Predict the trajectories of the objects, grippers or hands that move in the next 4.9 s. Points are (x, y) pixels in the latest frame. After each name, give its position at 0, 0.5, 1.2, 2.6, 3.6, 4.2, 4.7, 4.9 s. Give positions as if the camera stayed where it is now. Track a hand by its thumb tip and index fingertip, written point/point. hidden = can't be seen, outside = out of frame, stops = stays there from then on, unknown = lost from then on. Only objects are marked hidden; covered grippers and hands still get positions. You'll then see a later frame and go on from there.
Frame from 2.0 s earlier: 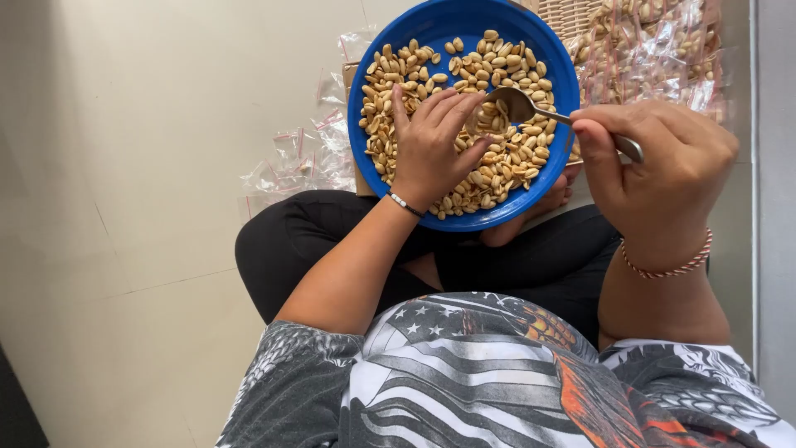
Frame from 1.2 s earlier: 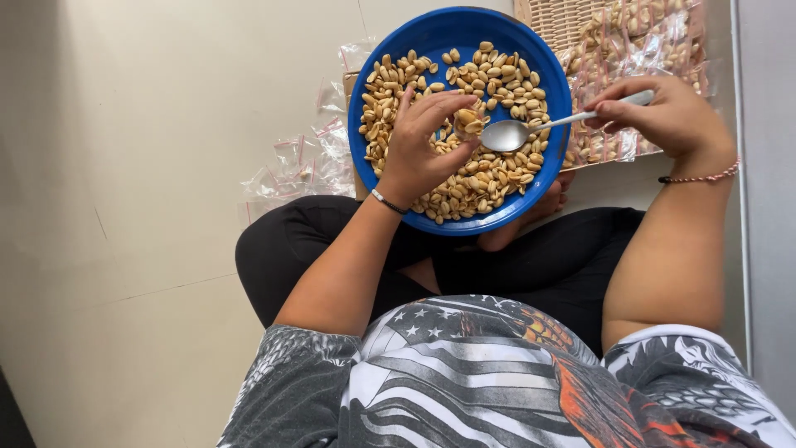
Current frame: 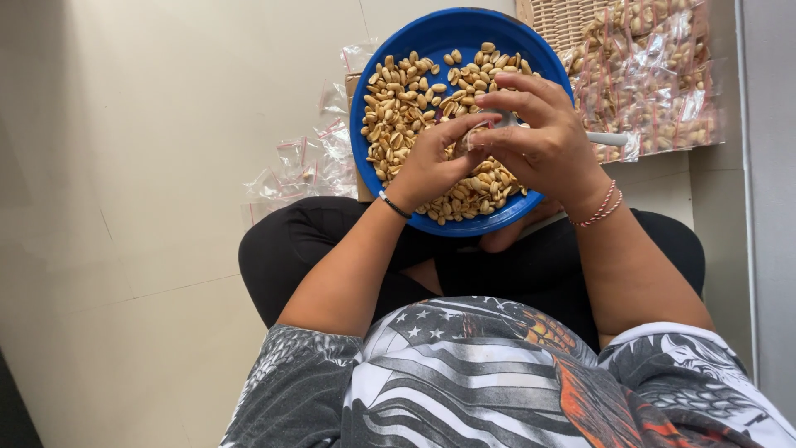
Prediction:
metal spoon: (547, 132) (547, 132) (547, 132) (514, 112) (562, 129) (583, 132) (596, 94) (539, 106)
small clear zip bag: (473, 141) (471, 150) (463, 149) (432, 126) (467, 143) (479, 148) (467, 141) (457, 134)
left hand: (487, 154)/(495, 119) (477, 168)/(498, 151) (484, 158)/(481, 146) (466, 114)/(449, 115) (466, 126)/(471, 125) (483, 140)/(481, 131) (487, 138)/(479, 127) (488, 144)/(473, 118)
right hand: (478, 146)/(474, 139) (490, 164)/(471, 157) (483, 160)/(471, 160) (556, 71)/(534, 96) (620, 102)/(608, 113) (648, 110)/(638, 111) (709, 23)/(683, 36) (591, 92)/(582, 90)

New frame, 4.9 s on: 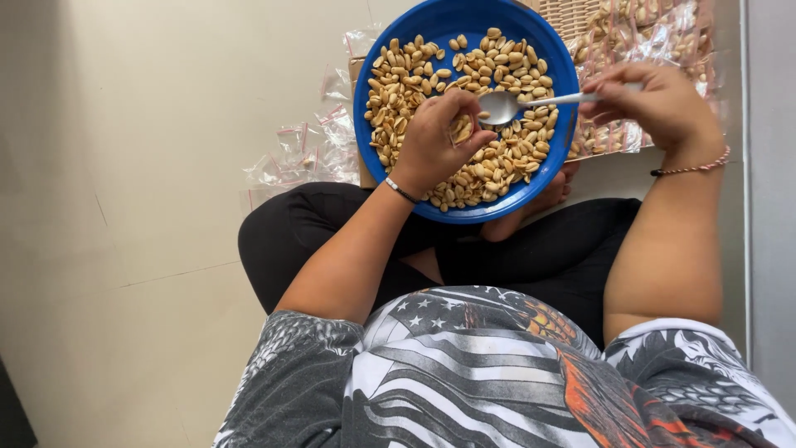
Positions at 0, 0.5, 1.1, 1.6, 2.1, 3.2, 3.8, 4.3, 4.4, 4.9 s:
metal spoon: (547, 101) (555, 115) stops
small clear zip bag: (464, 127) (472, 138) (494, 121) (493, 124) (487, 123) (494, 126) stops
left hand: (495, 138)/(481, 110) (501, 153)/(501, 79) (497, 140)/(500, 121) (498, 134)/(503, 112) (492, 132)/(495, 113) (490, 114)/(494, 109) (497, 117)/(500, 107) (502, 125)/(501, 113) (501, 120)/(502, 117) (491, 121)/(496, 123)
right hand: (600, 88)/(591, 85) (481, 146)/(480, 139) (505, 135)/(515, 121) (502, 134)/(504, 121) (497, 128)/(493, 114) (505, 130)/(506, 124) (507, 127)/(510, 125) (506, 126)/(509, 125) (504, 128)/(509, 127) (500, 127)/(506, 132)

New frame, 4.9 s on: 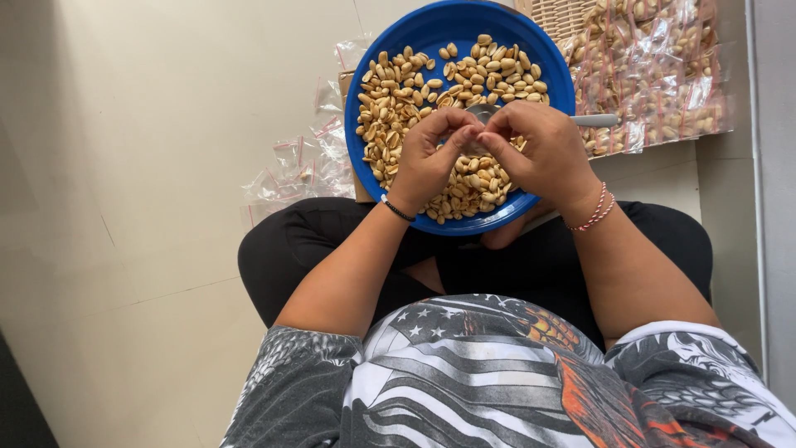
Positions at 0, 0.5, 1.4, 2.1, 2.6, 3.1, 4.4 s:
small clear zip bag: (478, 137) (484, 124) (598, 22) (574, 39) hidden hidden hidden
small clear zip bag: hidden hidden hidden hidden hidden (315, 120) (335, 148)
left hand: (475, 130)/(480, 131) (479, 135)/(471, 110) (423, 97)/(411, 69) (410, 94)/(403, 69) (267, 86)/(252, 70) (334, 124)/(330, 124) (342, 162)/(331, 153)
right hand: (484, 135)/(491, 139) (479, 146)/(487, 113) (617, 19)/(612, 4) (579, 34)/(586, 9) (655, 86)/(661, 62) (601, 114)/(596, 106) (348, 153)/(348, 150)

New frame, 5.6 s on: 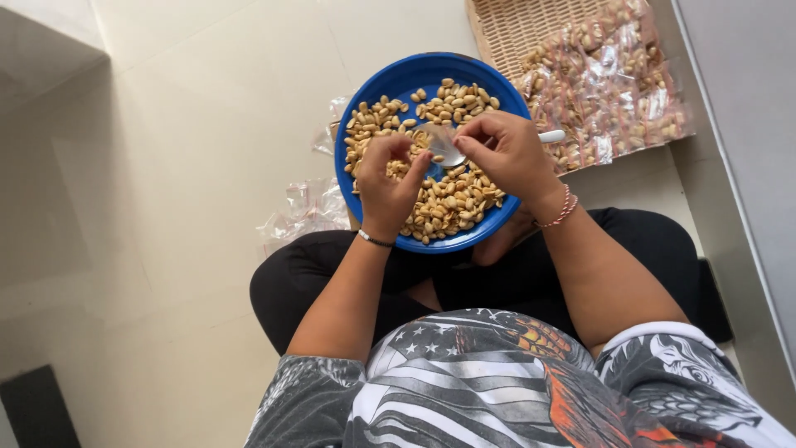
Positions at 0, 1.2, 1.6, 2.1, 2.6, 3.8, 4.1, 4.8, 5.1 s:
metal spoon: (495, 143) (495, 143) (495, 143) (495, 143) (495, 143) (498, 132) (508, 111) (474, 115) (476, 128)
small clear zip bag: (440, 143) (445, 128) (449, 127) (443, 143) (434, 156) (393, 138) stops
left hand: (432, 152)/(413, 141) (431, 149)/(434, 148) (427, 150)/(430, 146) (438, 155)/(439, 160) (434, 163)/(426, 175) (410, 142)/(396, 114) (414, 143)/(399, 116) (406, 144)/(397, 112) (403, 145)/(394, 112)
right hand: (455, 144)/(456, 142) (443, 154)/(444, 156) (444, 149)/(443, 158) (445, 154)/(449, 156) (452, 155)/(454, 166) (535, 135)/(551, 109) (545, 85)/(550, 85) (514, 89)/(507, 100) (522, 89)/(510, 102)

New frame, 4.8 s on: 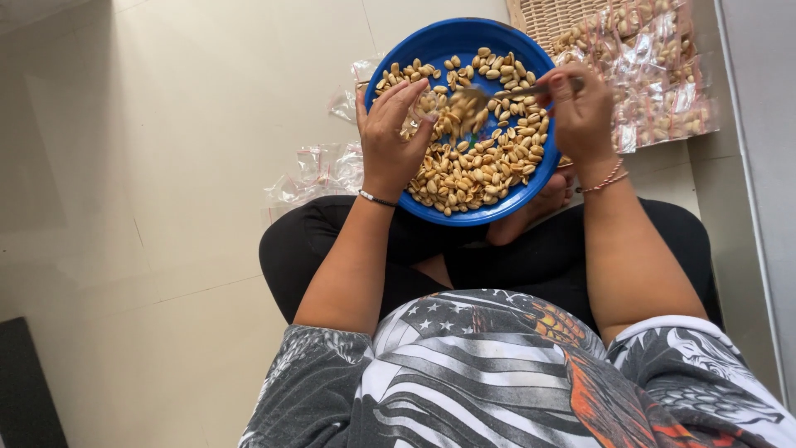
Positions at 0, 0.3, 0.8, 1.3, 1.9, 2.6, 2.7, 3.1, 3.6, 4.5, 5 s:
metal spoon: (510, 95) (508, 109) (561, 85) (556, 86) (548, 96) (590, 88) (571, 103) (546, 132) stops
small clear zip bag: (423, 108) (422, 108) (457, 120) (479, 128) (482, 124) (477, 123) (475, 119) (472, 126) (477, 131) stops
left hand: (430, 120)/(427, 84) (427, 120)/(423, 84) (464, 130)/(461, 93) (487, 135)/(484, 98) (495, 135)/(487, 98) (486, 134)/(471, 79) (483, 130)/(469, 75) (474, 139)/(464, 74) (486, 153)/(480, 78) (505, 147)/(508, 123) (495, 150)/(498, 137)
right hand: (552, 73)/(542, 84) (558, 74)/(543, 88) (639, 42)/(621, 52) (595, 27)/(586, 46) (577, 52)/(582, 70) (670, 40)/(657, 51) (640, 68)/(626, 78) (582, 114)/(581, 97) (489, 132)/(489, 133) (503, 138)/(493, 131) (485, 146)/(484, 142)

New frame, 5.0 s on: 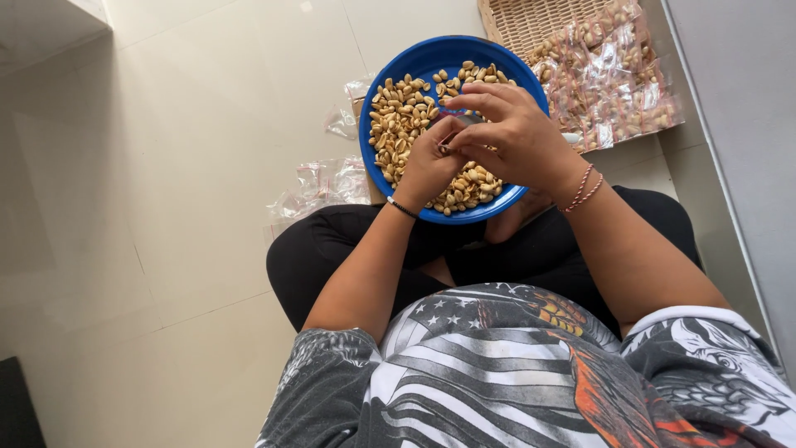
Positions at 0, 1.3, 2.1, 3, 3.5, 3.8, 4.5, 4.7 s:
metal spoon: (516, 129) (514, 110) (552, 104) (593, 85) (591, 98) (584, 97) (581, 108) (589, 103)
small clear zip bag: (451, 143) (426, 143) (438, 138) (474, 126) (473, 130) (464, 126) (457, 132) (454, 129)
left hand: (472, 154)/(473, 141) (453, 141)/(437, 139) (452, 136)/(440, 129) (464, 121)/(474, 111) (473, 125)/(475, 112) (470, 130)/(469, 111) (472, 128)/(464, 109) (477, 122)/(463, 110)
right hand: (460, 150)/(458, 146) (554, 82)/(540, 94) (624, 60)/(599, 77) (548, 97)/(547, 92) (545, 141)/(547, 119) (538, 156)/(538, 145) (578, 162)/(564, 154) (605, 164)/(600, 146)

